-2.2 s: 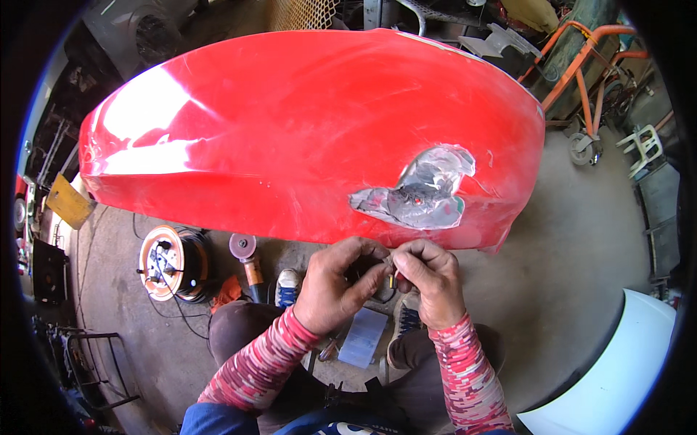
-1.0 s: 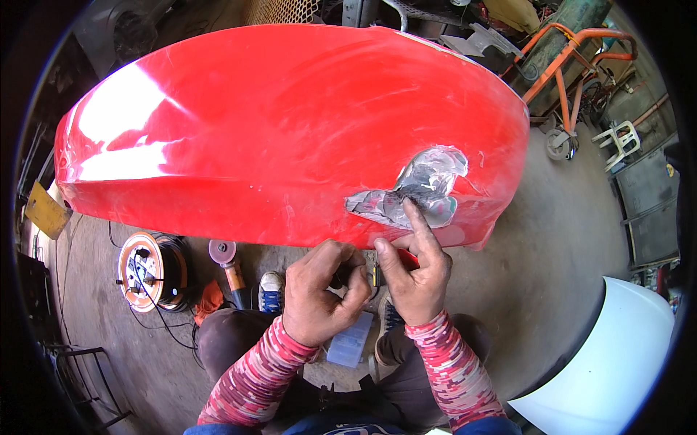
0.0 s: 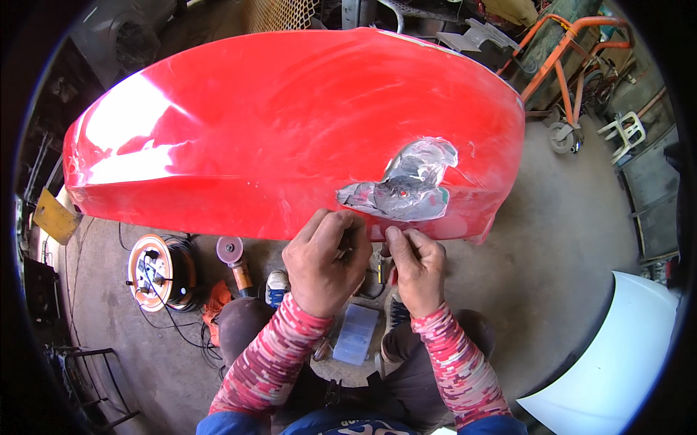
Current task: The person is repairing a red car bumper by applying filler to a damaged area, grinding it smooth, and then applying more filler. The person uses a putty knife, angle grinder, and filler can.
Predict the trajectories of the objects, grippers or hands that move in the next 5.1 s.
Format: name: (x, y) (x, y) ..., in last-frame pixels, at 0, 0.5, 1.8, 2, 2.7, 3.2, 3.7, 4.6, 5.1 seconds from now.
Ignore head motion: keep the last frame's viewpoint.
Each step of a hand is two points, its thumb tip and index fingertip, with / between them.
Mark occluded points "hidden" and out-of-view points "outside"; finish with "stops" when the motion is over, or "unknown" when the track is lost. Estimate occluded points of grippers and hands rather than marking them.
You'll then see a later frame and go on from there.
small red plastic piece: hidden hidden (391, 277) (391, 274) (391, 279) (391, 281) (390, 280) (385, 262) (361, 267)
left hand: (358, 232)/(356, 227) (369, 211)/(371, 206) (370, 220)/(369, 213) (376, 204)/(375, 196) (370, 199)/(368, 190) (370, 197)/(365, 191) (372, 198)/(371, 191) (366, 276)/(361, 265) (334, 299)/(329, 289)
right hand: (388, 229)/(386, 253) (404, 222)/(384, 251) (387, 233)/(376, 242) (388, 230)/(380, 244) (389, 236)/(377, 246) (387, 236)/(376, 248) (387, 235)/(375, 244) (393, 228)/(375, 242) (345, 268)/(347, 261)

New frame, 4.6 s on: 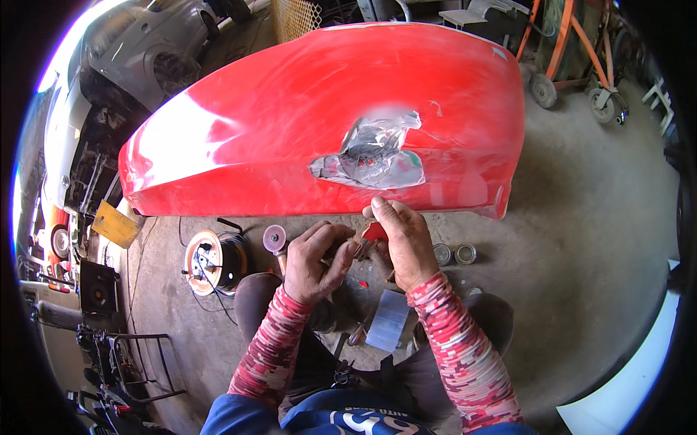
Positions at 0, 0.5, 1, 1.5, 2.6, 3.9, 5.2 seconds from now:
open filler can with black and yellow label: (465, 253) (465, 253) (465, 253) (465, 253) (467, 255) (436, 79) (411, 107)
screwdriver with black and yellow handle: hidden hidden (417, 242) (417, 242) hidden (266, 178) (345, 134)
small red plastic piece: (374, 232) (362, 241) (368, 282) (368, 329) hidden hidden hidden
left hand: (352, 244)/(349, 234) (338, 271)/(338, 264) (365, 288)/(366, 283) (364, 325)/(357, 319) (393, 256)/(391, 248) (246, 217)/(260, 189) (287, 166)/(304, 141)
right hand: (375, 198)/(366, 214) (344, 241)/(350, 236) (365, 286)/(360, 259) (519, 295)/(513, 299) (448, 274)/(467, 253) (438, 125)/(465, 45) (436, 44)/(418, 54)

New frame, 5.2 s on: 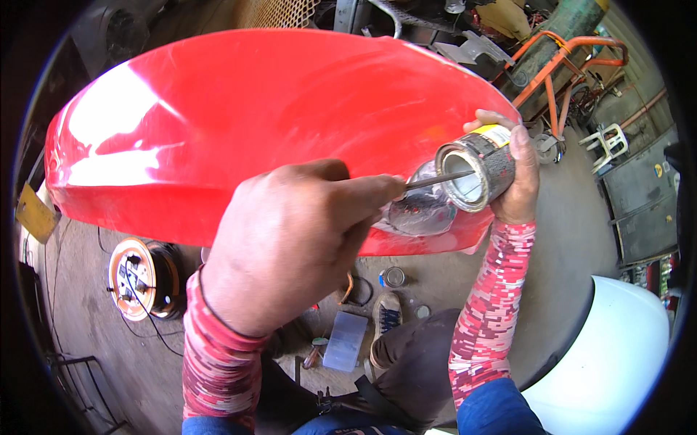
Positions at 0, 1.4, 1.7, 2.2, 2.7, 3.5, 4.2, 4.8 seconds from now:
open filler can with black and yellow label: (476, 169) (479, 172) (503, 156) (512, 165) (515, 164) (524, 146) (494, 147) (487, 147)
screwdriver with black and yellow handle: (419, 184) (447, 178) hidden hidden hidden (456, 196) (379, 209) (374, 213)
left hand: (350, 211)/(383, 184) (373, 207)/(401, 184) (380, 223)/(405, 198) (390, 226)/(406, 206) (400, 241)/(412, 224) (411, 226)/(429, 201) (344, 232)/(364, 213) (347, 241)/(347, 218)
right hand: (522, 125)/(479, 111) (522, 118)/(467, 111) (530, 111)/(472, 103) (544, 117)/(481, 106) (558, 130)/(504, 102) (578, 144)/(535, 107) (552, 134)/(515, 112) (547, 130)/(508, 109)

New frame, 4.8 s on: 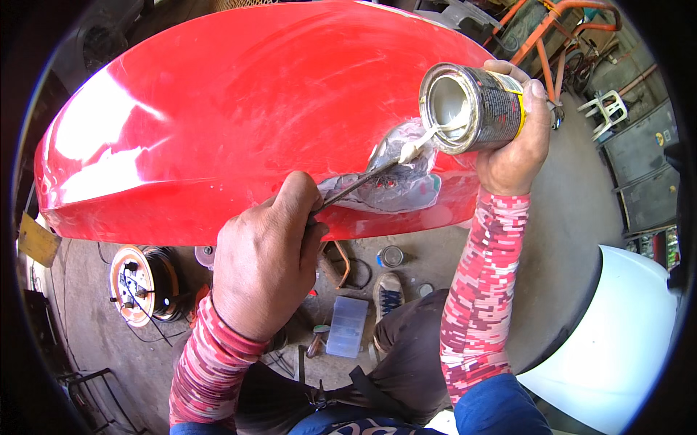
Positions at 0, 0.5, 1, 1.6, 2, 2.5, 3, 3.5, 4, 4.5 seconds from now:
open filler can with black and yellow label: (472, 108) (466, 111) (468, 111) (469, 108) (468, 108) (466, 106) (466, 107) (465, 110) (465, 134) (472, 150)
screwdriver with black and yellow handle: (346, 191) (340, 192) (339, 201) (338, 210) (333, 215) (332, 233) (331, 224) (328, 223) (359, 179) hidden
left hand: (314, 226)/(311, 201) (316, 229)/(309, 208) (314, 248)/(312, 213) (312, 252)/(306, 241) (317, 267)/(304, 237) (317, 285)/(305, 271) (315, 261)/(314, 265) (301, 267)/(304, 273) (328, 213)/(336, 175) (355, 231)/(367, 196)
right hand: (539, 80)/(490, 61) (535, 79)/(483, 61) (538, 81)/(488, 60) (539, 80)/(490, 58) (538, 81)/(489, 57) (535, 80)/(487, 58) (533, 85)/(485, 65) (531, 86)/(483, 69) (516, 82)/(466, 81) (491, 80)/(441, 96)

